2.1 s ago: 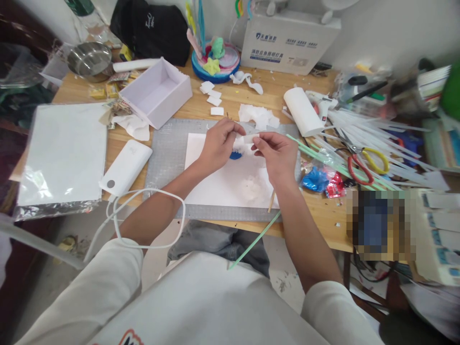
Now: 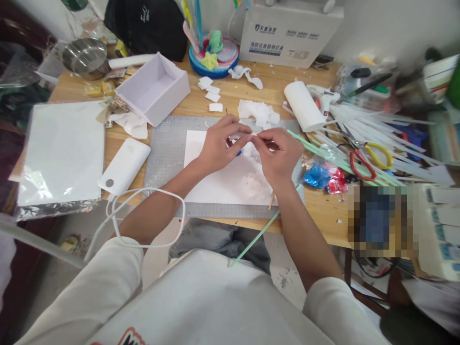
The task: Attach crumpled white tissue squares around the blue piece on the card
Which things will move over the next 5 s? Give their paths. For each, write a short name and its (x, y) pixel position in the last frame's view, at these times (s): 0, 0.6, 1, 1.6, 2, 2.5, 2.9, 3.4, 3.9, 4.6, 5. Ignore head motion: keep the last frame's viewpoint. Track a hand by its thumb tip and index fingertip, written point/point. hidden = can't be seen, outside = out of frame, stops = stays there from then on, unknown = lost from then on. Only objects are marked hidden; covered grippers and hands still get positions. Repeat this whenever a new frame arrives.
small white tissue square: (252, 134) (249, 134) (254, 131) (252, 132) (259, 128) (265, 125) (261, 124) (272, 123) (270, 123) (253, 132) (250, 130)
left hand: (253, 137)/(251, 135) (249, 128)/(248, 139) (257, 137)/(253, 139) (257, 134)/(253, 142) (244, 123)/(246, 130) (256, 107)/(249, 115) (262, 126)/(256, 130) (251, 110)/(246, 118) (237, 110)/(239, 111) (252, 131)/(248, 134) (249, 128)/(244, 134)
right hand: (253, 136)/(253, 140) (249, 136)/(250, 136) (253, 132)/(252, 135) (252, 132)/(251, 134) (260, 125)/(260, 132) (267, 122)/(267, 129) (263, 125)/(262, 130) (275, 120)/(274, 127) (272, 120)/(272, 127) (255, 133)/(255, 130) (250, 136)/(254, 135)

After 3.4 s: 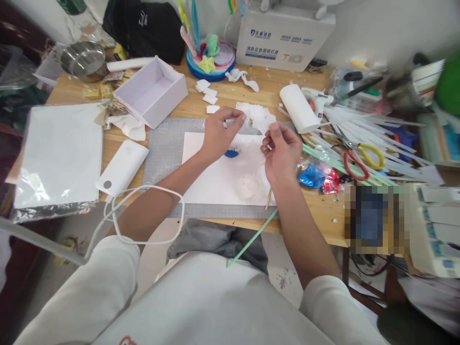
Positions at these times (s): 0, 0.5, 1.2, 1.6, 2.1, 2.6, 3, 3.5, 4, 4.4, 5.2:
small white tissue square: (268, 125) (266, 125) (250, 133) (247, 132) (246, 132) (232, 128) (237, 128) (247, 135) stops
left hand: (247, 112)/(243, 120) (235, 112)/(236, 113) (248, 132)/(245, 136) (245, 130)/(240, 135) (242, 128)/(241, 133) (232, 130)/(237, 120) (239, 136)/(240, 121) (248, 137)/(245, 132) (248, 137)/(245, 139) (247, 134)/(239, 144) (247, 136)/(240, 142)
right hand: (270, 122)/(270, 128) (268, 122)/(268, 129) (251, 134)/(251, 132) (246, 138)/(250, 137) (252, 133)/(252, 135) (258, 110)/(257, 112) (242, 136)/(243, 128) (253, 133)/(252, 132) (255, 133)/(258, 130) (249, 135)/(250, 136) (246, 135)/(249, 139)

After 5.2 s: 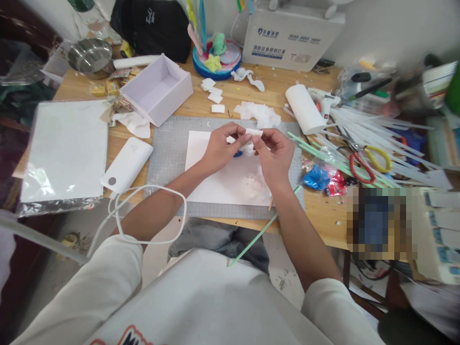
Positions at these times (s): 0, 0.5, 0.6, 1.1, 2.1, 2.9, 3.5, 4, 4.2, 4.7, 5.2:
left hand: (252, 135)/(244, 141) (254, 134)/(242, 143) (255, 134)/(242, 143) (253, 138)/(251, 139) (252, 137)/(248, 141) (253, 136)/(245, 142) (253, 139)/(245, 143) (243, 132)/(238, 123) (237, 134)/(244, 133) (254, 139)/(248, 144) (256, 139)/(246, 146)
right hand: (252, 134)/(254, 139) (256, 135)/(257, 132) (254, 137)/(259, 128) (253, 140)/(250, 133) (254, 137)/(249, 135) (252, 137)/(250, 138) (254, 135)/(252, 140) (264, 131)/(261, 138) (262, 133)/(261, 139) (257, 135)/(256, 137) (257, 134)/(256, 138)

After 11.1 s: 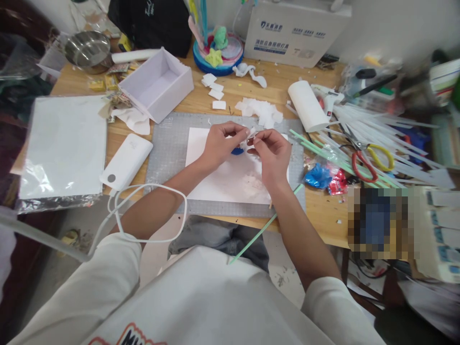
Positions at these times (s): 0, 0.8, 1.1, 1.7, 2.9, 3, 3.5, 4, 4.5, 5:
small white tissue square: (251, 134) (245, 122) (249, 126) (249, 120) (251, 127) (252, 129) (253, 134) stops
left hand: (251, 131)/(248, 138) (242, 119)/(241, 127) (246, 125)/(244, 131) (239, 124)/(246, 120) (252, 131)/(250, 130) (252, 132)/(251, 132) (253, 138)/(253, 138) stops
right hand: (254, 139)/(255, 142) (263, 132)/(268, 125) (254, 140)/(259, 121) (262, 121)/(258, 118) (252, 130)/(255, 130) (254, 131)/(256, 132) (254, 135)/(257, 136) (254, 136)/(257, 137) (255, 134)/(256, 133) (258, 135)/(261, 131)

